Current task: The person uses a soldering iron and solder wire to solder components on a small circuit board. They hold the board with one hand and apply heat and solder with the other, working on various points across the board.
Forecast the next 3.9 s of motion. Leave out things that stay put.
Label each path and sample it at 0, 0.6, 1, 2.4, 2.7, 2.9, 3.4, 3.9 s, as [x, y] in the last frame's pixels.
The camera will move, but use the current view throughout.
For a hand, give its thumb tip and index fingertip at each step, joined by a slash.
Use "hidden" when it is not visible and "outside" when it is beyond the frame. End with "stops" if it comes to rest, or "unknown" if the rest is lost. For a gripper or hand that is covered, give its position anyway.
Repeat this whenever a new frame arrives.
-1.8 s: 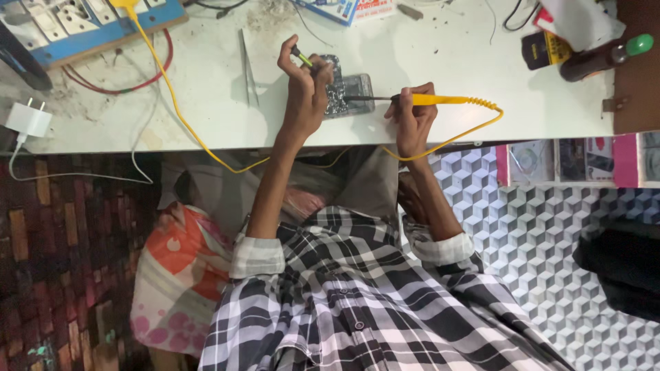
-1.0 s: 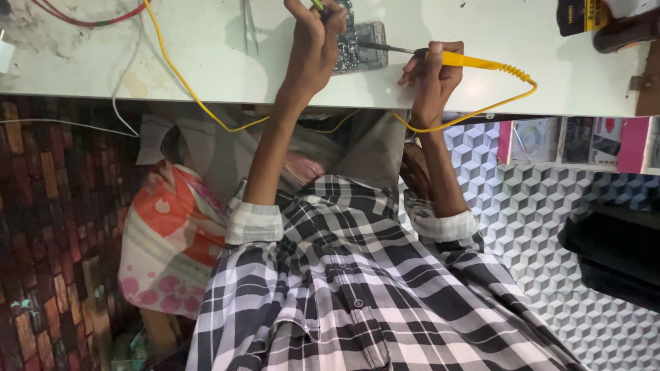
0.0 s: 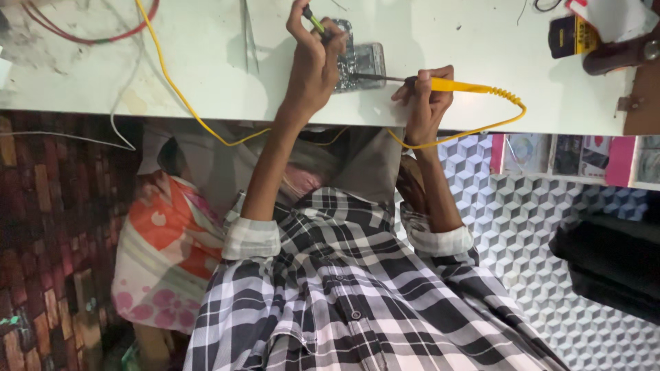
left hand: [340, 37]/[310, 1] [340, 34]/[310, 4] [341, 31]/[320, 13] unknown

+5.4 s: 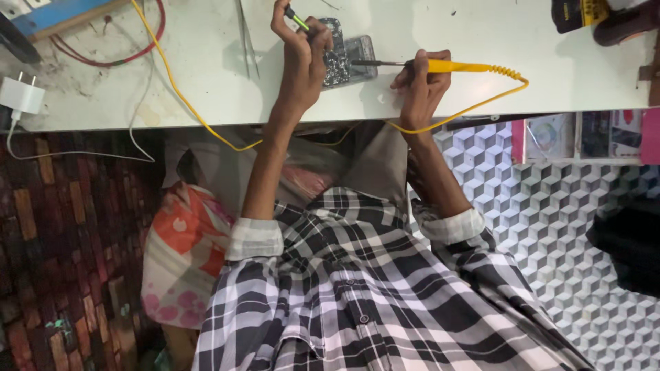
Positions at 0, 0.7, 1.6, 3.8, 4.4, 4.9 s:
yellow soldering iron: [436, 66] [424, 71] [427, 71] [434, 71] [429, 69] [428, 69]
left hand: [322, 31]/outside [327, 31]/[298, 4] [329, 30]/[323, 31] [321, 55]/[317, 60] unknown
right hand: [425, 50]/[420, 60] [407, 59]/[410, 63] [412, 59]/[413, 64] [420, 63]/[410, 63] [415, 61]/[408, 63] [412, 63]/[406, 67]

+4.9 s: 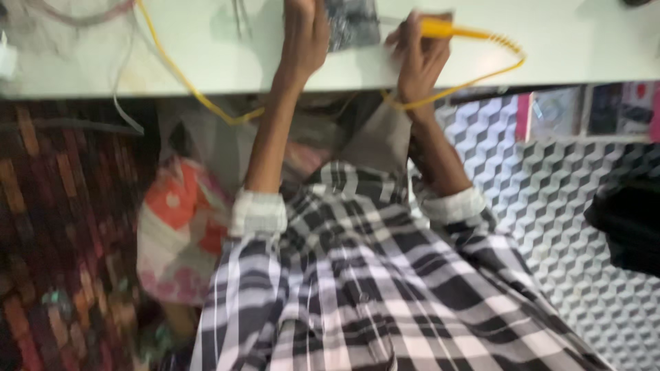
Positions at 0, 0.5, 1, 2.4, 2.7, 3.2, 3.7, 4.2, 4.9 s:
yellow soldering iron: [433, 28] [437, 22] [454, 13] [450, 15] [446, 14] [437, 17] [443, 19] [435, 15] [437, 20]
left hand: [318, 9]/outside outside outside outside outside outside outside outside outside
right hand: [416, 20]/[408, 25] [422, 8]/[418, 22] outside/[432, 8] [434, 3]/[429, 11] [430, 2]/[426, 8] [421, 7]/[421, 13] [429, 5]/[424, 17] [417, 5]/[408, 11] [418, 6]/[408, 15]

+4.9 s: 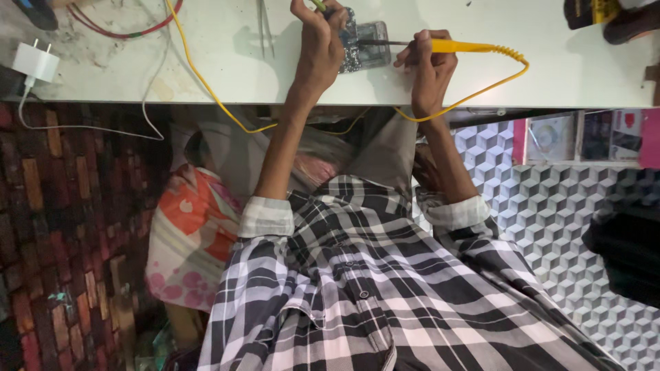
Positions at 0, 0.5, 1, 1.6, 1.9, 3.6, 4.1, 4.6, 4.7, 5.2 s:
left hand: [334, 13]/outside [334, 15]/outside [333, 19]/[305, 5] [333, 25]/outside [335, 20]/outside unknown
right hand: [423, 32]/[413, 41] [427, 37]/[415, 44] [424, 38]/[414, 46] [419, 38]/[413, 47] [419, 36]/[415, 45] [423, 49]/[412, 64] [422, 43]/[412, 66] [423, 42]/[410, 52] [424, 42]/[411, 54] [429, 41]/[415, 44]

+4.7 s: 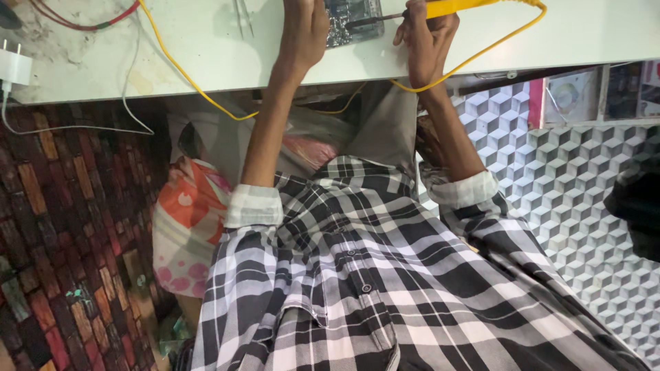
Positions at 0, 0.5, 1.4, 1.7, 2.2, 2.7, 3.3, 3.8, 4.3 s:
left hand: [320, 4]/outside [319, 0]/outside outside outside outside outside [327, 2]/outside [326, 10]/[324, 1] unknown
right hand: outside/[406, 14] outside/[410, 2] outside/[410, 9] outside/[404, 12] [413, 2]/[408, 13] outside/[417, 9] outside/[411, 1] stops

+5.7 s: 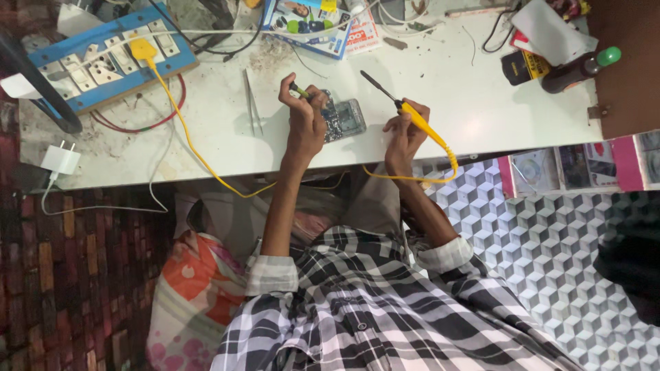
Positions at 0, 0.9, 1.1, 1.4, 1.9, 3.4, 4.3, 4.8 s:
right hand: [406, 111]/[405, 102] [402, 112]/[400, 105] [405, 111]/[402, 105] [408, 114]/[408, 108] [413, 112]/[406, 110] [400, 108]/[394, 113] [396, 108]/[394, 116] [398, 104]/[396, 109]

